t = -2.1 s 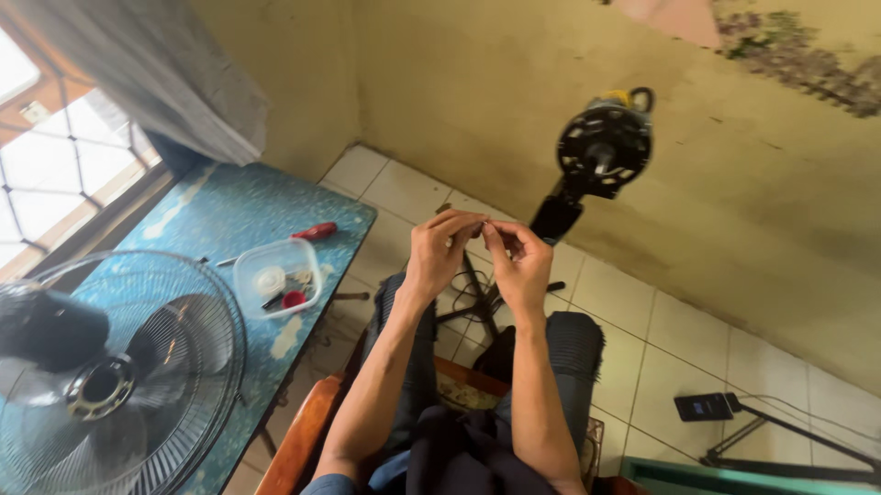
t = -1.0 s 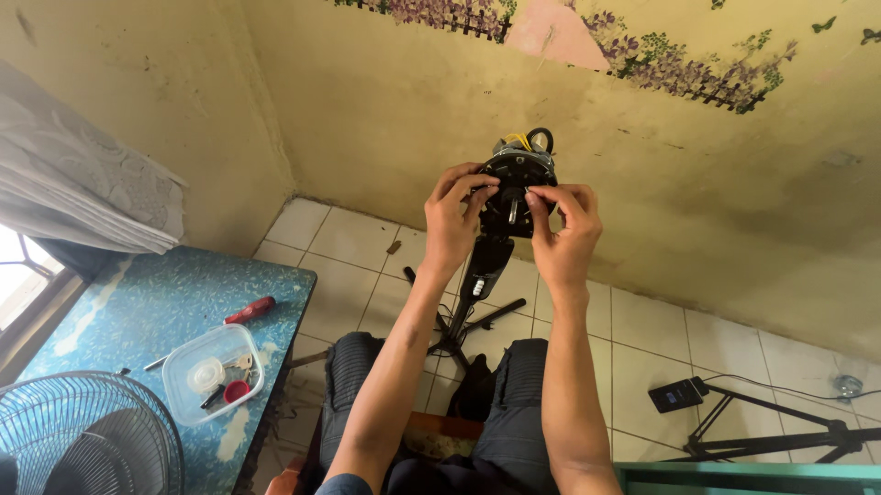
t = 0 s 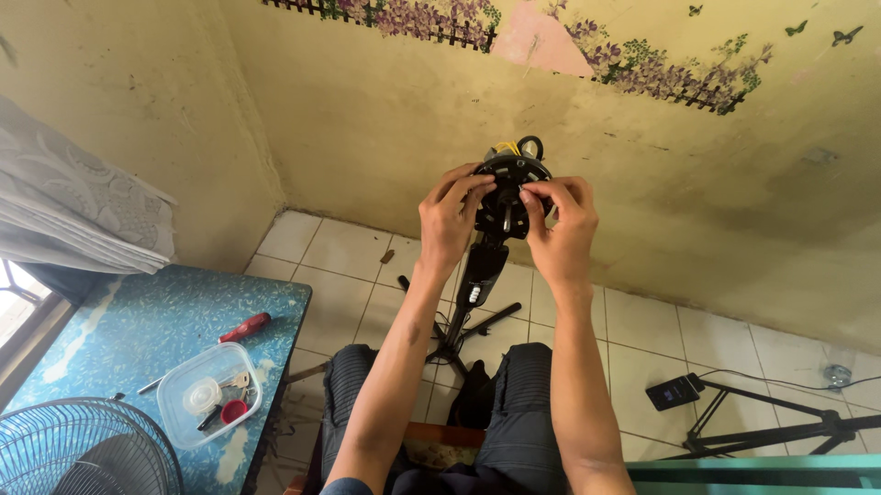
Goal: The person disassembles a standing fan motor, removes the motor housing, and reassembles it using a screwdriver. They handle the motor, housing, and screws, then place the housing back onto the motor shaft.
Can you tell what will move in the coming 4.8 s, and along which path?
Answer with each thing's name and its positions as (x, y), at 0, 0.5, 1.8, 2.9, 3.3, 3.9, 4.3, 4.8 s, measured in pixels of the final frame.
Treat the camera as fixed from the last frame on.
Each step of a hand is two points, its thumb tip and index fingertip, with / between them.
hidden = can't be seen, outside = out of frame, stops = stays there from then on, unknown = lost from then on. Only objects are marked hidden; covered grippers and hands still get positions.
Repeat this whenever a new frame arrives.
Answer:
left hand: (485, 185)/(487, 175) (487, 185)/(487, 175) (483, 185)/(485, 176) (487, 191)/(486, 180) (499, 205)/(508, 189) (431, 223)/(429, 212) (273, 285)/(270, 270) (210, 344)/(207, 335)
right hand: (524, 192)/(529, 188) (523, 187)/(524, 185) (515, 181)/(529, 157) (537, 189)/(554, 160) (518, 198)/(521, 185) (434, 222)/(439, 208) (281, 286)/(278, 268) (252, 328)/(234, 322)

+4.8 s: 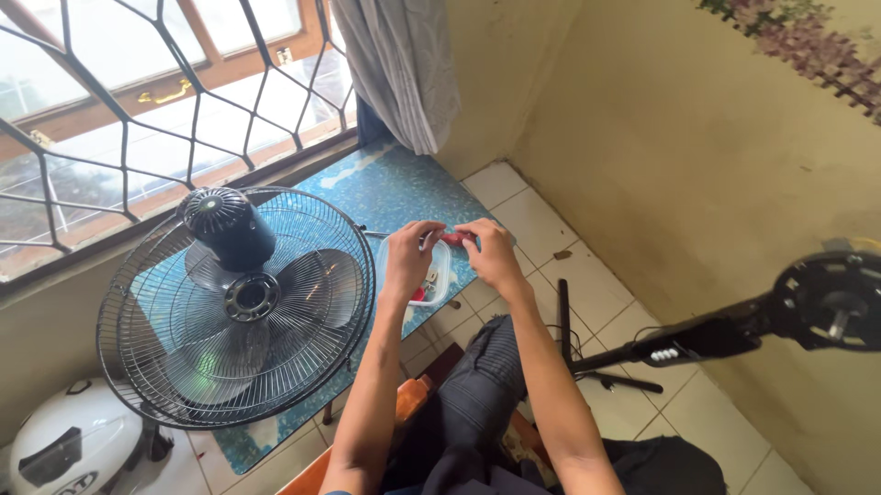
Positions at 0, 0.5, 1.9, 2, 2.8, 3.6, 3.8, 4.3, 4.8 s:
red-handled screwdriver: (446, 238) (436, 238) (720, 358) (732, 368) (810, 419) (801, 409) stops
left hand: (439, 231)/(441, 223) (432, 239)/(429, 234) (708, 303)/(769, 295) (713, 311)/(784, 303) (805, 327)/(832, 319) (796, 298)/(806, 290) (789, 294)/(802, 287) (802, 288)/(826, 278) (805, 287)/(820, 277)
right hand: (465, 241)/(457, 226) (448, 250)/(442, 236) (728, 361)/(709, 327) (736, 367)/(723, 331) (790, 420)/(808, 393) (796, 411)/(792, 381) (798, 412)/(794, 381) (798, 405)/(795, 376) (802, 405)/(796, 376)

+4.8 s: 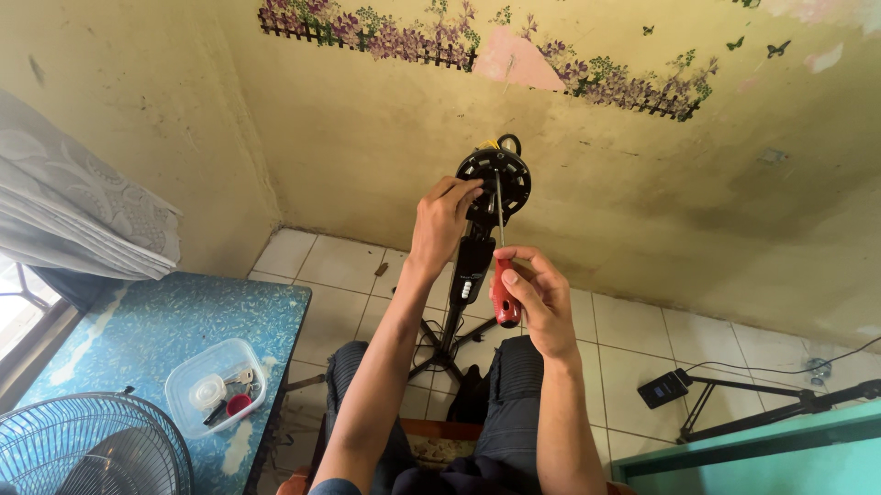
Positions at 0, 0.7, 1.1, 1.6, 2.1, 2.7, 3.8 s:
red-handled screwdriver: (504, 272) (506, 268) (509, 259) (503, 261) (497, 258) (504, 257) (506, 240)
right hand: (508, 272)/(499, 255) (511, 270)/(499, 252) (527, 253)/(501, 248) (526, 249)/(478, 245) (521, 245)/(484, 240) (520, 246)/(499, 243) (527, 230)/(505, 229)

